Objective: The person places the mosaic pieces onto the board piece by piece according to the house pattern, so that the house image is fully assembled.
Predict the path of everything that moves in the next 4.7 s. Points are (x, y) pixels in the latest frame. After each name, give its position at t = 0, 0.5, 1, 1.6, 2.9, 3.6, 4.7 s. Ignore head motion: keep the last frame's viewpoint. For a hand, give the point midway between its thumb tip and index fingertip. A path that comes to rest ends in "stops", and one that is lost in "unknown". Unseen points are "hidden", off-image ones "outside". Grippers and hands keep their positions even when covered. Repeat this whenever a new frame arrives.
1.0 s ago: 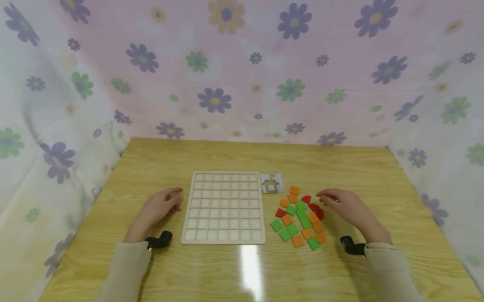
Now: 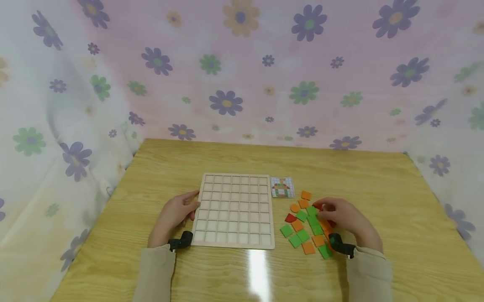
green square tile: (312, 211) (312, 211) (311, 211) (310, 212) (259, 209) (227, 223) (208, 233)
right hand: (320, 211) (316, 210) (314, 211) (315, 211) (262, 207) (230, 221) (211, 231)

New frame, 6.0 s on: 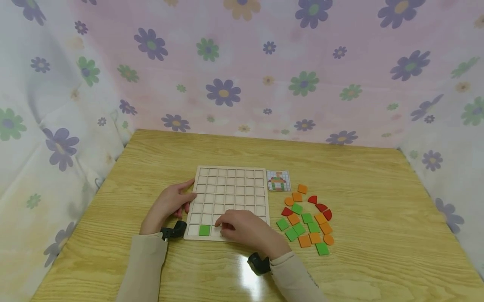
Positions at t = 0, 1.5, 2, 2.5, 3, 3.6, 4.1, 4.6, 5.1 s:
green square tile: (296, 209) (296, 209) (296, 209) (296, 209) (296, 208) (295, 208) (296, 208) (293, 207) (289, 200)
right hand: (223, 229) (281, 209) (295, 205) (301, 206) (300, 210) (300, 210) (300, 212) (297, 212) (294, 204)

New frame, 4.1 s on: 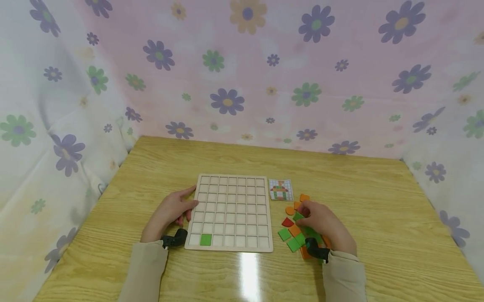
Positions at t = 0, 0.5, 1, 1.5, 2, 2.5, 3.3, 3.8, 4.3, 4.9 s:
green square tile: (298, 216) (295, 215) (291, 208) (278, 206) (257, 209) (239, 218) (226, 220) (215, 222) (210, 226) (208, 229)
right hand: (302, 221) (299, 221) (296, 212) (282, 208) (259, 210) (241, 218) (228, 218) (218, 219) (212, 224) (212, 227)

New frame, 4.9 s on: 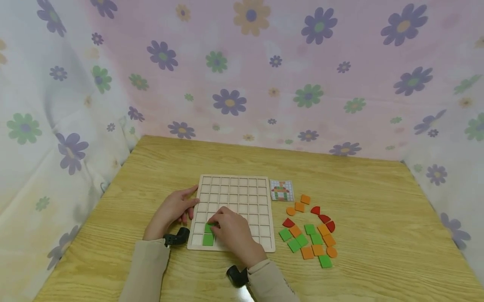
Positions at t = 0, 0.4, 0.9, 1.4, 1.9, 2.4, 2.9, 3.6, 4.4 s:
green square tile: (285, 235) (285, 235) (285, 235) (285, 235) (285, 235) (285, 235) (285, 232) (282, 227) (284, 224)
right hand: (214, 227) (215, 222) (228, 213) (242, 213) (259, 218) (275, 219) (286, 232) (286, 230) (286, 227)

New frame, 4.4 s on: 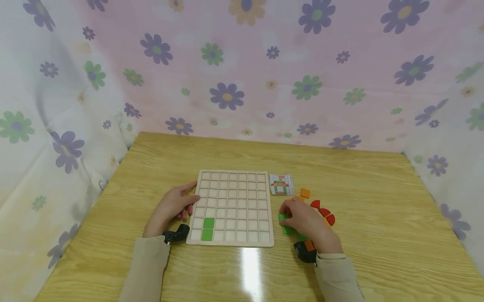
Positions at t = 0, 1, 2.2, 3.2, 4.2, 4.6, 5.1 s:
green square tile: (284, 219) (285, 218) (251, 214) (227, 209) (213, 211) stops
right hand: (285, 222) (285, 219) (253, 214) (229, 210) (217, 210) stops

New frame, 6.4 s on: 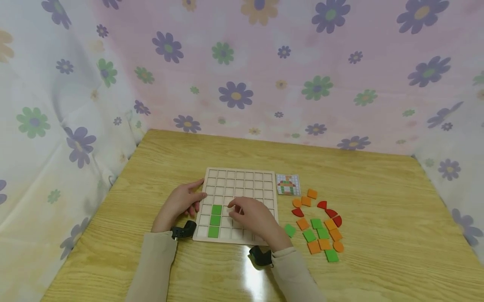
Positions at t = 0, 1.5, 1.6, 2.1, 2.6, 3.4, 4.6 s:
orange square tile: (306, 201) (306, 201) (306, 201) (306, 201) (306, 201) (306, 203) (268, 206)
right hand: (232, 212) (274, 218) (276, 218) (298, 210) (311, 202) (310, 205) (272, 206)

